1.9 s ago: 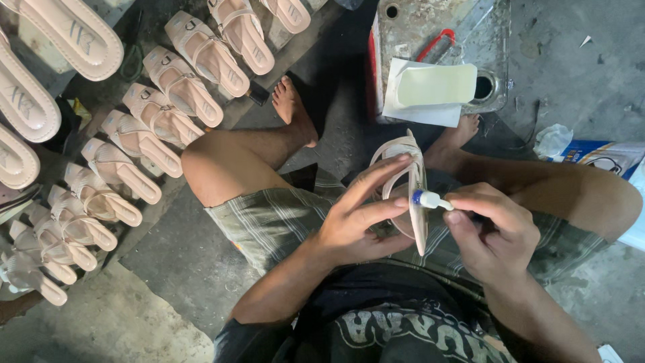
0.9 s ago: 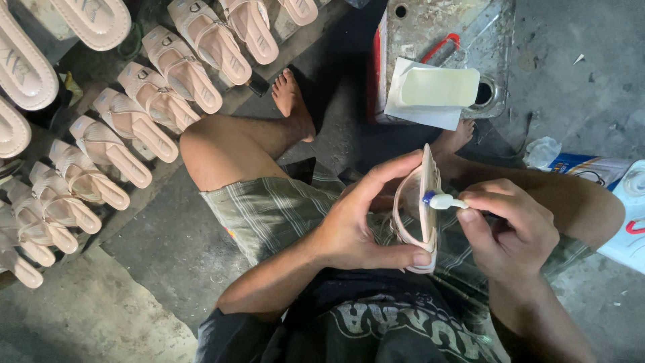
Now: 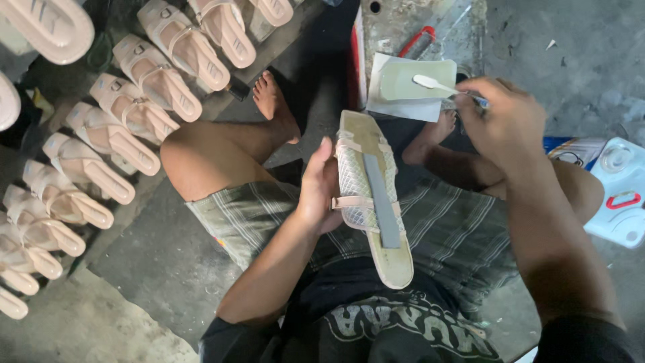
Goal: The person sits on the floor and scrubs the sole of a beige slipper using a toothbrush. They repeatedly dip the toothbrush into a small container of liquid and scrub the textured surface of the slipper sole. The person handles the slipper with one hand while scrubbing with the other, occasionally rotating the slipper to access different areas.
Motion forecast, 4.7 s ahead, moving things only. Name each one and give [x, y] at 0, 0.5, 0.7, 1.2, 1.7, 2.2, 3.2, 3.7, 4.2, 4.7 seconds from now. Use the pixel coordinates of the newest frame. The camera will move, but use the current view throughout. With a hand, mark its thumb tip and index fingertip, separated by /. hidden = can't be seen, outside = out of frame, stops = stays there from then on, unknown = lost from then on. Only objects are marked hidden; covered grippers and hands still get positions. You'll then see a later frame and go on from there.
white and blue toothbrush: [451, 91] [455, 127] [434, 177] [436, 206] [442, 196] [445, 168] [461, 207] [447, 150] [447, 92] [435, 169]
beige slipper: [371, 194] [380, 199] [395, 208] [398, 218] [399, 220] [403, 228] [372, 133] [351, 129] [348, 154] [401, 165]
left hand: [324, 139]/[378, 143] [355, 166]/[361, 126] [378, 192]/[382, 140] [380, 189]/[384, 140] [388, 199]/[395, 146] [385, 210]/[399, 155] [302, 150]/[339, 142] [309, 152]/[379, 143] [317, 160]/[373, 165] [368, 187]/[412, 198]
right hand: [454, 91]/[459, 85] [462, 128]/[465, 122] [439, 182]/[439, 173] [441, 203]/[449, 194] [452, 193]/[457, 184] [449, 173]/[455, 163] [418, 224]/[416, 212] [435, 158]/[444, 143] [456, 93]/[454, 89] [440, 176]/[442, 164]

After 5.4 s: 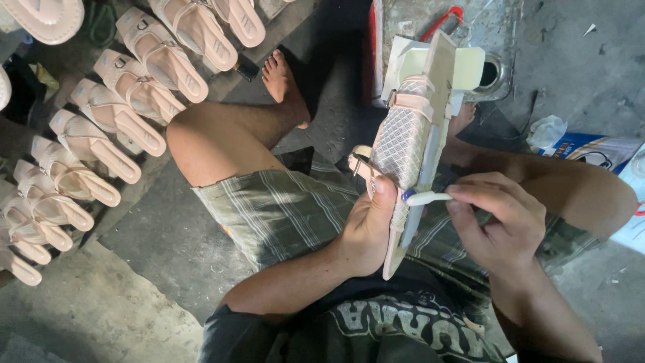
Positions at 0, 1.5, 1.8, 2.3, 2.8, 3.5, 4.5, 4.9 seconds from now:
white and blue toothbrush: [446, 197] [446, 219] [431, 239] [501, 191] [472, 91] [446, 187] [449, 205] [459, 198]
beige slipper: [408, 151] [391, 139] [379, 124] [405, 141] [375, 147] [380, 159] [415, 180] [422, 188]
left hand: [378, 181]/[419, 210] [379, 175]/[412, 199] [353, 155]/[409, 170] [408, 209]/[388, 157] [388, 168]/[352, 111] [385, 198]/[383, 184] [417, 201]/[405, 170] [425, 225]/[416, 159]
right hand: [451, 193]/[459, 188] [454, 215]/[456, 208] [436, 235]/[444, 227] [453, 165]/[476, 169] [476, 94]/[474, 77] [455, 196]/[448, 180] [447, 210]/[451, 198] [459, 201]/[467, 190]

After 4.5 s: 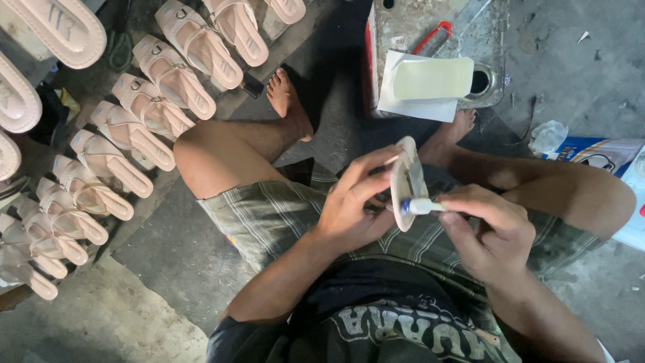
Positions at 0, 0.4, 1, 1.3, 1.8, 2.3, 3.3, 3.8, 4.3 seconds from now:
white and blue toothbrush: [443, 208] [451, 200] [460, 165] [461, 172] [456, 194] [464, 184] [456, 197] [470, 91] [449, 196]
beige slipper: [407, 184] [414, 190] [402, 224] [400, 229] [398, 223] [405, 225] [375, 185] [380, 190] [406, 212]
left hand: [412, 205]/[395, 174] [419, 227]/[405, 163] [402, 219]/[402, 150] [402, 216]/[403, 146] [394, 206]/[394, 135] [400, 210]/[400, 145] [342, 144]/[348, 106] [361, 170]/[374, 156] [392, 200]/[412, 180]
right hand: [442, 212]/[445, 200] [451, 203]/[458, 191] [464, 169]/[469, 156] [467, 173]/[474, 164] [460, 187]/[469, 183] [476, 179]/[478, 170] [458, 196]/[458, 186] [484, 99]/[479, 93] [458, 202]/[455, 191]

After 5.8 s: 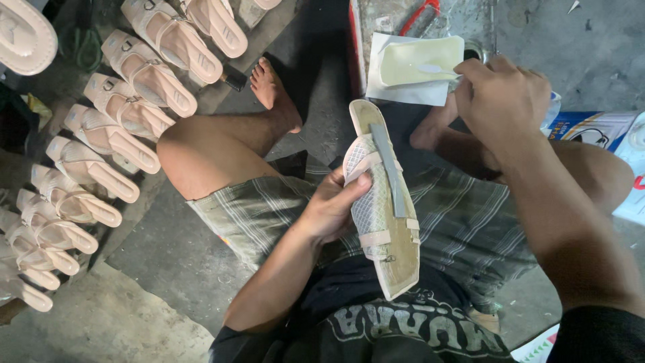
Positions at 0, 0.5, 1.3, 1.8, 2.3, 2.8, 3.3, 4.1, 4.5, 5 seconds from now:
white and blue toothbrush: [456, 74] [447, 198] [453, 220] [451, 247] [452, 251] [470, 131] [574, 40] outside [608, 9] [608, 23]
beige slipper: [382, 199] [379, 176] [381, 178] [365, 169] [369, 174] [393, 171] [450, 135] outside outside outside
left hand: [366, 181]/[382, 166] [372, 182]/[381, 161] [378, 177]/[390, 159] [365, 166]/[375, 155] [368, 174]/[380, 161] [371, 199]/[348, 130] [427, 242]/[410, 202] outside outside outside
right hand: [463, 73]/[458, 67] [455, 204]/[452, 192] [456, 219]/[459, 208] [458, 240]/[461, 230] [459, 244]/[463, 233] [466, 157]/[438, 140] [537, 104]/[515, 89] [555, 16]/[556, 11] [569, 31]/[583, 16] [574, 42]/[586, 27]

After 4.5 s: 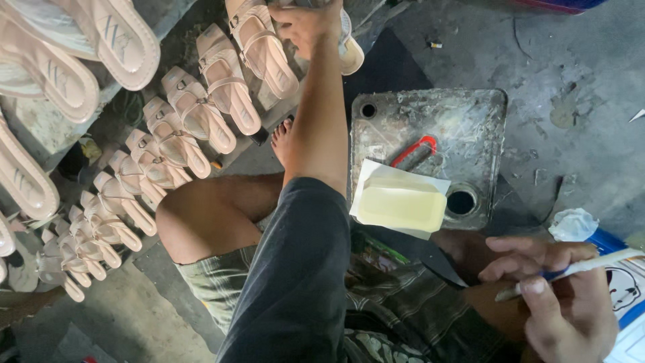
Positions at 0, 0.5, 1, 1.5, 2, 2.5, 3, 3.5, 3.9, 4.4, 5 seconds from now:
white and blue toothbrush: [574, 269] [576, 277] [579, 321] [445, 362] outside [428, 331] [432, 331] [400, 265] [432, 299] [366, 359] outside
beige slipper: [335, 25] [338, 20] [309, 105] stops
beige slipper: [262, 48] [262, 48] [265, 74] [283, 88] [357, 298] [354, 298] [321, 312] [306, 297] [302, 291] [325, 317] [332, 342]
left hand: outside/[267, 8] outside/[269, 23] [283, 113]/[265, 94] [269, 186]/[268, 172] [285, 340]/[320, 279] [287, 346]/[339, 270] outside/[279, 308] [305, 362]/[260, 307] [305, 350]/[257, 331] outside outside
right hand: [530, 273]/[551, 259] [536, 283]/[557, 265] [542, 312]/[556, 310] [401, 338]/[416, 342] outside [395, 341]/[410, 340] [421, 334]/[435, 321] [404, 272]/[403, 259] [439, 313]/[441, 299] outside/[372, 362] outside

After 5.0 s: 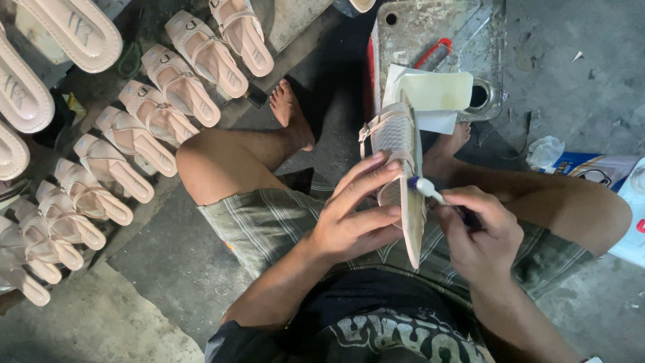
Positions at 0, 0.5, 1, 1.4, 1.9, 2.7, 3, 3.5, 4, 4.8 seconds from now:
white and blue toothbrush: [440, 199] [444, 211] [444, 217] [447, 221] [458, 208] [513, 214] [461, 102] [463, 182] [448, 217] [459, 202]
beige slipper: [399, 176] [402, 186] [409, 200] [410, 200] [416, 238] [401, 241] [383, 224] [401, 233] [410, 245] [411, 252]
left hand: [411, 230]/[398, 207] [414, 234]/[406, 198] [417, 243]/[401, 182] [416, 251]/[398, 174] [410, 273]/[412, 181] [379, 204]/[401, 167] [357, 176]/[383, 174] [384, 201]/[394, 159] [393, 208]/[404, 166] [404, 220]/[415, 175]
right hand: [444, 207]/[446, 197] [446, 216]/[451, 206] [444, 222]/[449, 211] [447, 222]/[456, 211] [458, 205]/[471, 199] [508, 211]/[505, 198] [470, 107]/[469, 103] [466, 185]/[466, 171] [454, 213]/[461, 206] [469, 202]/[474, 191]

